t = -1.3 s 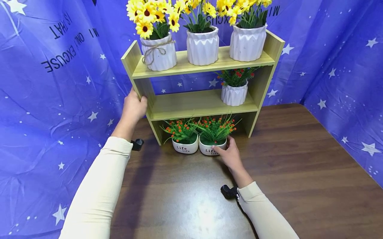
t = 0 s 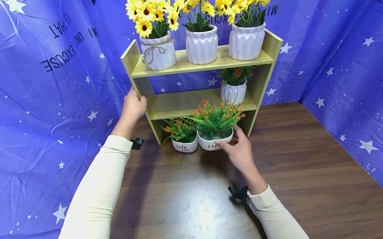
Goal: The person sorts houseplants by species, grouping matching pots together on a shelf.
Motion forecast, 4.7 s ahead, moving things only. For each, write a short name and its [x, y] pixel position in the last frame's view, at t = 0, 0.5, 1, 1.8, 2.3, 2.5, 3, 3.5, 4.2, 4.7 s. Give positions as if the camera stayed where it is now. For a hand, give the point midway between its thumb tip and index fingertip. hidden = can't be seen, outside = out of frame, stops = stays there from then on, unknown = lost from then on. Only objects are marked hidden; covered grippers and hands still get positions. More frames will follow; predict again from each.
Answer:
white oval 'Life' pot with orange flowers: [215, 133] [208, 105] [205, 100] [201, 94] stops
right hand: [223, 132] [217, 104] [212, 97] [209, 89] [209, 88] [209, 88] [216, 114] [198, 134] [190, 138] [193, 140]

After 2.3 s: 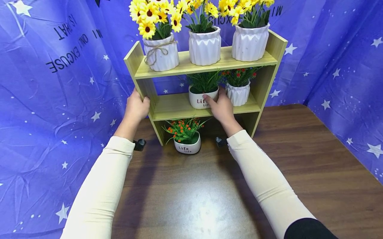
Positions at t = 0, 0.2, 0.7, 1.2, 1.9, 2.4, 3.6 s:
white oval 'Life' pot with orange flowers: [187, 140] [187, 140] [187, 140] [187, 140] [186, 139] [188, 142] [171, 109]
right hand: [212, 89] [212, 90] [219, 115] [200, 135] [192, 139] [195, 141] [179, 107]

